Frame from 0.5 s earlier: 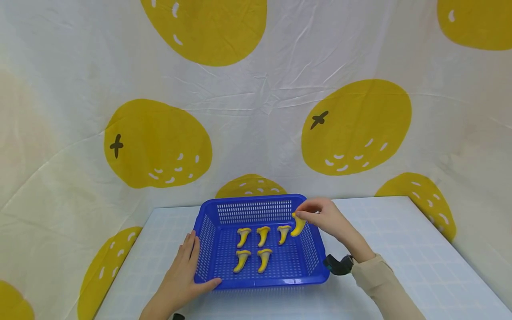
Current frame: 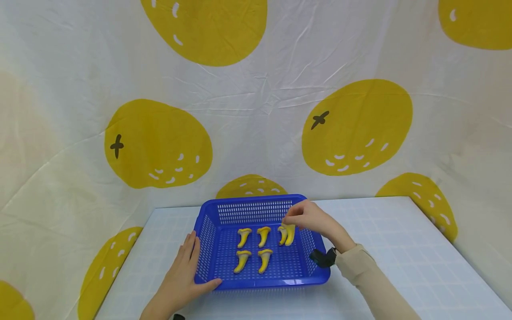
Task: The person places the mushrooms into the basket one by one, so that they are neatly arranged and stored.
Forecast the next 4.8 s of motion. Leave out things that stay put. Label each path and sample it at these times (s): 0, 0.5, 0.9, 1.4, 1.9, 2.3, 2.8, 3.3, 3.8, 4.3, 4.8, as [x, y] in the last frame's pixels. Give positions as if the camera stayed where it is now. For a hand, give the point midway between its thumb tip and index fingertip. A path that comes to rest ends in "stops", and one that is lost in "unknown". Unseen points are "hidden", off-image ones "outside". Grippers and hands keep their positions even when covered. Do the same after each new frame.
yellow mushroom: [290, 234] [286, 242] [284, 248] [284, 255] [286, 259] stops
right hand: [284, 226] [279, 235] [277, 241] [278, 247] [281, 251] stops

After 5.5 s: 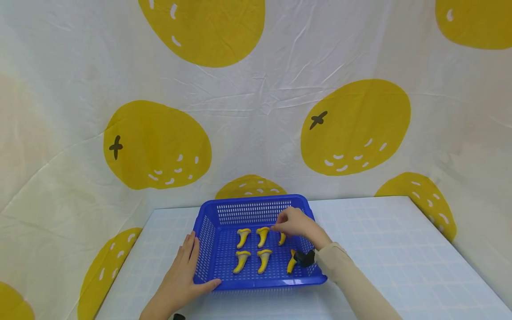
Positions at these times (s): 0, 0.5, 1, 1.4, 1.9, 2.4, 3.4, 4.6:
right hand: [275, 234] [288, 254] [290, 256] [285, 256] stops

